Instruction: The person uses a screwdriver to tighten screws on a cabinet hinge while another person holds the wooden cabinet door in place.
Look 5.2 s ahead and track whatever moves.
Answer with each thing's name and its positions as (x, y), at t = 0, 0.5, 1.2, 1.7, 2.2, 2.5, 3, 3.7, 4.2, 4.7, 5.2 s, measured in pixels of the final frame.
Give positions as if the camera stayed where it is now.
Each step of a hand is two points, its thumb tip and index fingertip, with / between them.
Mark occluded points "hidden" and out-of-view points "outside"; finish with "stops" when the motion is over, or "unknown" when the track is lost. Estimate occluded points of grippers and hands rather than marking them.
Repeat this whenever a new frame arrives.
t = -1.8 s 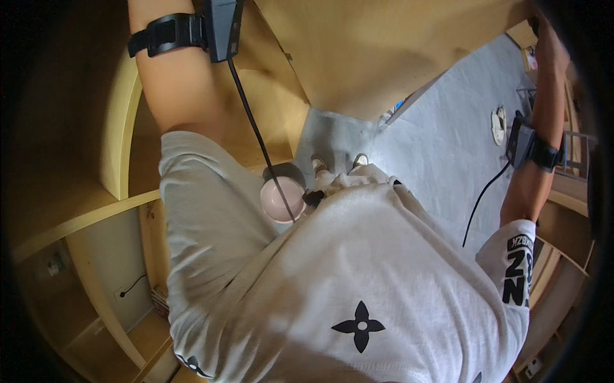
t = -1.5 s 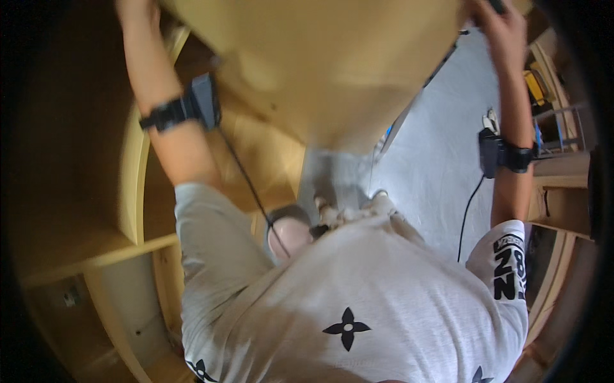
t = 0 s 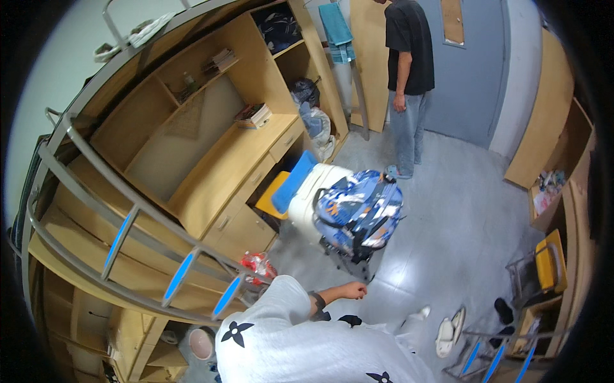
green-handled screwdriver: hidden hidden (421, 76) (366, 114) (338, 106) (343, 107) (353, 106) (358, 111) (359, 112) (356, 111) (368, 67)
loose wooden cabinet door panel: (369, 62) (369, 62) (369, 62) (369, 62) (369, 62) (358, 53) (363, 58) (364, 65) (363, 66) (371, 58) (387, 44)
left hand: (364, 293)/(366, 295) (401, 248)/(401, 249) (387, 154)/(388, 156) (365, 112)/(366, 114) (331, 102)/(340, 103) (334, 104)/(341, 104) (345, 104)/(350, 104) (350, 110)/(355, 109) (350, 111)/(356, 110) (349, 109)/(355, 110) (372, 64)/(375, 67)

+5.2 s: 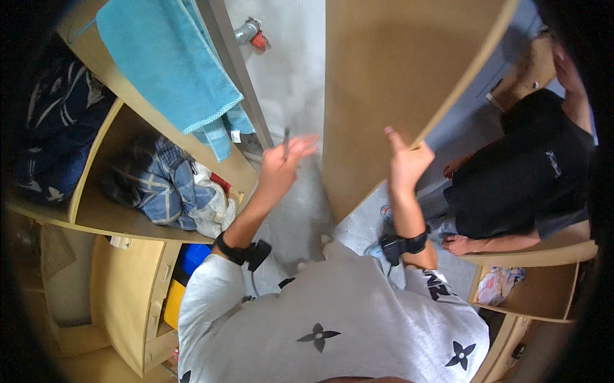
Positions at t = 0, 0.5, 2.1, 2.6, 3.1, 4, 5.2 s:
green-handled screwdriver: (286, 148) (291, 139) hidden hidden hidden (186, 280) (157, 284)
loose wooden cabinet door panel: (393, 77) (291, 58) (296, 101) (310, 133) (317, 133) (333, 123) (342, 118)
left hand: (302, 141)/(311, 138) (321, 130)/(309, 123) (121, 100)/(128, 100) (110, 110)/(119, 117) (116, 107)/(124, 114) (188, 267)/(192, 272) (159, 276)/(162, 279)
right hand: (392, 128)/(396, 135) (397, 91)/(405, 70) (314, 109)/(329, 103) (271, 120)/(285, 115) (340, 111)/(342, 114) (347, 116)/(360, 115) (352, 109)/(368, 98)

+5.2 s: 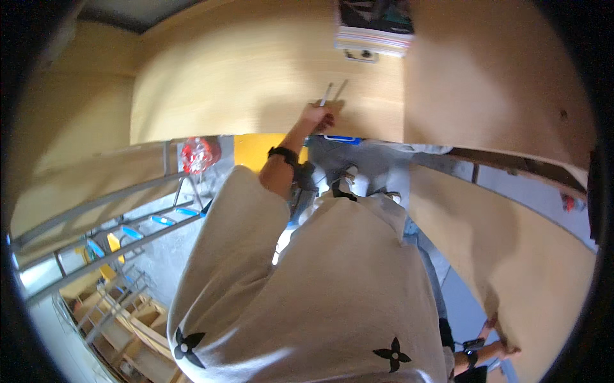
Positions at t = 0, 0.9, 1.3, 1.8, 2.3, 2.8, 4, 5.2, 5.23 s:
green-handled screwdriver: (319, 108) (317, 107) (316, 110) (317, 109) (315, 109) (317, 106) (513, 192) (518, 200) (525, 197)
loose wooden cabinet door panel: (513, 259) (516, 256) (515, 258) (513, 260) (510, 262) (506, 266) (510, 279) (525, 286) (527, 286)
left hand: (335, 109)/(334, 116) (332, 103)/(334, 108) (332, 102)/(334, 110) (331, 102)/(334, 109) (329, 102)/(331, 109) (330, 97)/(333, 106) (542, 192)/(536, 187) (549, 196)/(540, 191) (548, 196)/(540, 191)
right hand: (519, 348)/(522, 341) (519, 347)/(520, 342) (520, 348)/(521, 344) (518, 350)/(520, 345) (516, 349)/(518, 344) (514, 347)/(517, 341) (513, 328)/(512, 318) (512, 346)/(512, 336) (511, 343)/(511, 334)

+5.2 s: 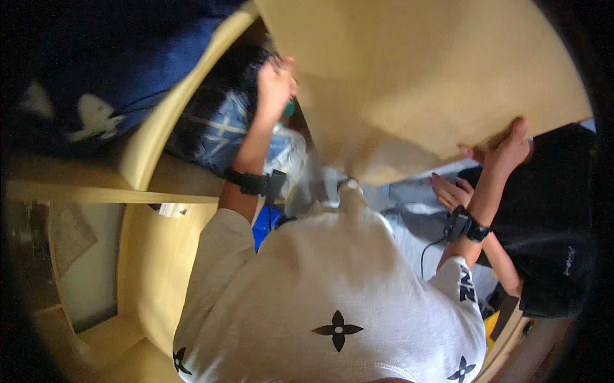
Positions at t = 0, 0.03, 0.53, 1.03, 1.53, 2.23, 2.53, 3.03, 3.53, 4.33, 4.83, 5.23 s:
green-handled screwdriver: (287, 96) (286, 84) (302, 36) (310, 51) (314, 29) (308, 59) (302, 47) (331, 24) outside outside outside outside
loose wooden cabinet door panel: (417, 81) (421, 76) (440, 42) (443, 72) (449, 57) outside outside (476, 6) (480, 5) (479, 8) (485, 9) (481, 4)
left hand: (281, 46)/(284, 57) (282, 47)/(286, 56) (320, 34)/(315, 33) (323, 38)/(337, 18) (330, 15)/outside (327, 41)/(334, 20) (322, 44)/(330, 18) (325, 31)/outside outside outside outside outside
right hand: (527, 110)/(517, 104) (524, 110)/(514, 104) (534, 103)/(523, 104) (540, 102)/(528, 104) (557, 84)/(542, 83) (538, 90)/(524, 81) (538, 88)/(525, 82) (538, 89)/(524, 85) (541, 94)/(527, 91) (542, 91)/(526, 90) (537, 99)/(532, 88) (545, 95)/(530, 89)

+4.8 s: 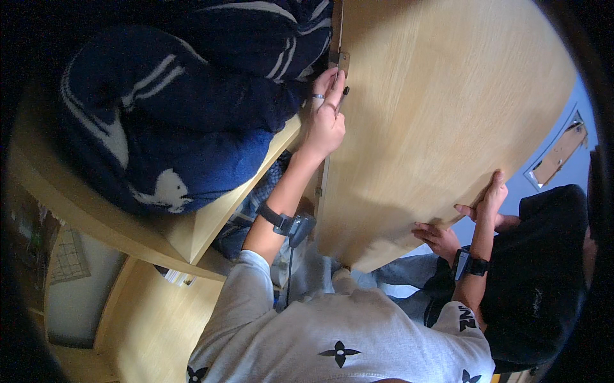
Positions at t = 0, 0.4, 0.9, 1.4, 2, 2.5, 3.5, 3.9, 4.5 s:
green-handled screwdriver: (339, 108) (339, 106) (336, 109) (335, 107) (335, 103) (341, 111) (345, 107) (343, 95) hidden
loose wooden cabinet door panel: (441, 115) (440, 111) (441, 112) (443, 110) (445, 105) (440, 104) (447, 109) (429, 149) (412, 179)
left hand: (334, 110)/(347, 72) (332, 108)/(346, 71) (333, 113)/(345, 74) (332, 113)/(345, 76) (334, 109)/(346, 71) (336, 118)/(352, 79) (335, 115)/(352, 77) (338, 96)/(348, 66) (335, 94)/(354, 63)
right hand: (490, 176)/(489, 168) (500, 169)/(489, 170) (500, 169)/(488, 169) (501, 169)/(489, 170) (500, 165)/(488, 167) (502, 176)/(523, 178) (506, 174)/(527, 164) (474, 157)/(483, 139) (456, 146)/(459, 131)

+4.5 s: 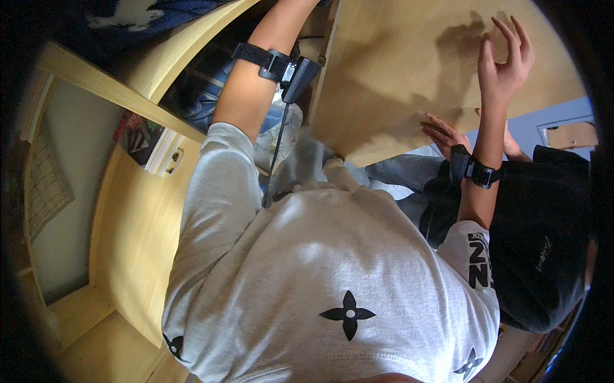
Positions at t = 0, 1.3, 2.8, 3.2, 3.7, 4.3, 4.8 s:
green-handled screwdriver: hidden (370, 117) (377, 117) (359, 123) (335, 103) (362, 102) (365, 97)
left hand: outside (176, 183)/(175, 178) (178, 170)/(176, 174) (159, 195)/(158, 193) (274, 121)/(280, 112) (285, 78)/(290, 73) (291, 70)/(296, 70)
right hand: (490, 33)/(495, 17) (352, 128)/(353, 119) (368, 131)/(364, 119) (354, 135)/(354, 126) (356, 124)/(347, 105) (384, 121)/(373, 95) (389, 118)/(379, 87)

